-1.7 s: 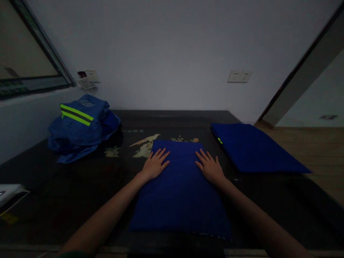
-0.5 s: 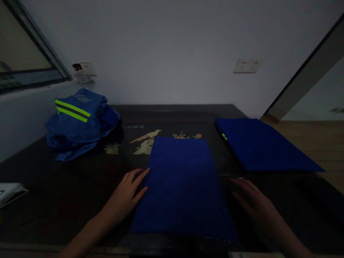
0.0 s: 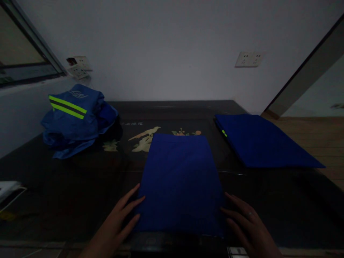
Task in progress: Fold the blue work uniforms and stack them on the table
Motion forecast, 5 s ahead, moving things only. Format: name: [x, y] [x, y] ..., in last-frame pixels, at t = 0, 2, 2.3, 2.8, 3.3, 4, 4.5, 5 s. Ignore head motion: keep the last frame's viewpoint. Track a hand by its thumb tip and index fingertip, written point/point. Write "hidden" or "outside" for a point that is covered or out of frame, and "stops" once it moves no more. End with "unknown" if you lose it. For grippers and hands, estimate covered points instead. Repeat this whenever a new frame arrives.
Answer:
folded dark blue uniform: [181, 179] [268, 139] [277, 137] [273, 137] [276, 134] [286, 136] stops
light blue work shirt with reflective stripes: [72, 117] [72, 117] [72, 117] [72, 117] [72, 117] [63, 114] [66, 110] [25, 75]
right hand: [228, 219]/[221, 208] [304, 148]/[296, 142] [311, 144]/[301, 137] [309, 150]/[297, 144] [258, 139]/[259, 133] unknown

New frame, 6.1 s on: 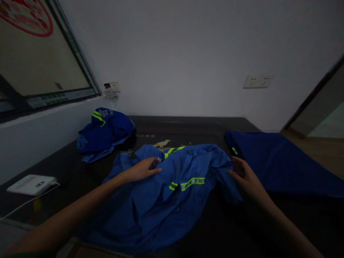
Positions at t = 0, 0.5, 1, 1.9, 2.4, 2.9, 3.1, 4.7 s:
light blue work shirt with reflective stripes: [161, 190] [161, 191] [177, 195] [178, 201] stops
left hand: [162, 169]/[161, 164] [125, 138]/[126, 139] unknown
right hand: [228, 169]/[230, 159] [250, 178]/[246, 178] [273, 161]/[271, 163] [213, 162]/[214, 165] [224, 168]/[220, 164] [214, 171]/[214, 171] [217, 166]/[220, 168] [223, 178]/[219, 180]

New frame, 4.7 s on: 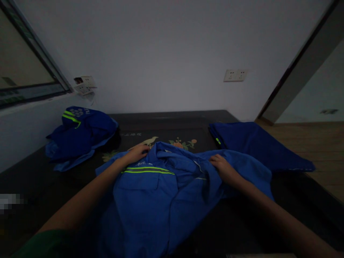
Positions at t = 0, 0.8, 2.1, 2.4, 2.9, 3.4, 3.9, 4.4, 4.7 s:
light blue work shirt with reflective stripes: [169, 196] [167, 197] hidden [151, 119] [154, 137] [154, 142] [154, 138] stops
right hand: [209, 168]/[205, 170] [202, 155]/[203, 156] unknown

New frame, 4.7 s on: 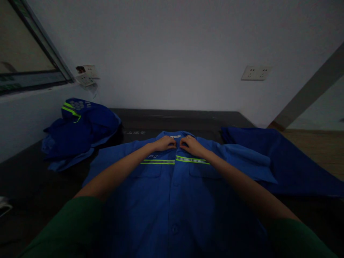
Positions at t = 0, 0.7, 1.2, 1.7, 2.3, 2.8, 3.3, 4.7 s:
left hand: [176, 149]/[175, 149] [169, 162]/[173, 157] [170, 159]/[173, 151] [150, 139]/[152, 138] [151, 133]/[152, 134] [162, 133]/[162, 134] [163, 132]/[164, 128] [185, 141]/[185, 138]
right hand: [181, 147]/[180, 147] [175, 155]/[173, 153] [174, 153]/[174, 151] [202, 136]/[201, 136] [201, 137]/[202, 135] [195, 136]/[193, 135] [194, 133]/[193, 133] [191, 133]/[193, 130]

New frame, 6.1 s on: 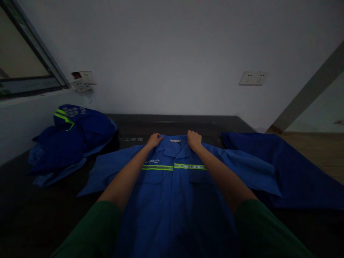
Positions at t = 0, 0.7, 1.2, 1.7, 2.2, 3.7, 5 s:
left hand: [163, 137]/[162, 138] [161, 137]/[161, 137] [161, 137]/[160, 137] [161, 137]/[160, 137] [160, 137]/[160, 137] [190, 146]/[189, 146] [189, 140]/[188, 140]
right hand: [190, 135]/[189, 135] [192, 135]/[190, 136] [193, 136]/[192, 138] [192, 136]/[193, 134] [191, 137]/[193, 135] [190, 136]/[190, 135] [199, 141]/[197, 142]

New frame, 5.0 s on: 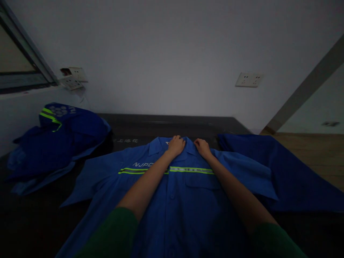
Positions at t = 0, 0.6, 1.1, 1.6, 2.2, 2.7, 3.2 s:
light blue work shirt with reflective stripes: [172, 209] [172, 209] [172, 208] [172, 215] [171, 209] [172, 206] [171, 199]
left hand: [185, 142]/[184, 142] [185, 141]/[184, 139] [193, 150]/[193, 142] [152, 149]/[154, 142] [142, 146]/[142, 144] [146, 140]/[146, 142] [141, 138]/[143, 136]
right hand: [196, 143]/[194, 144] [200, 143]/[199, 142] [206, 156]/[207, 149] [209, 155]/[206, 148] [200, 149]/[200, 146] [198, 145]/[198, 143] [195, 139]/[195, 135]

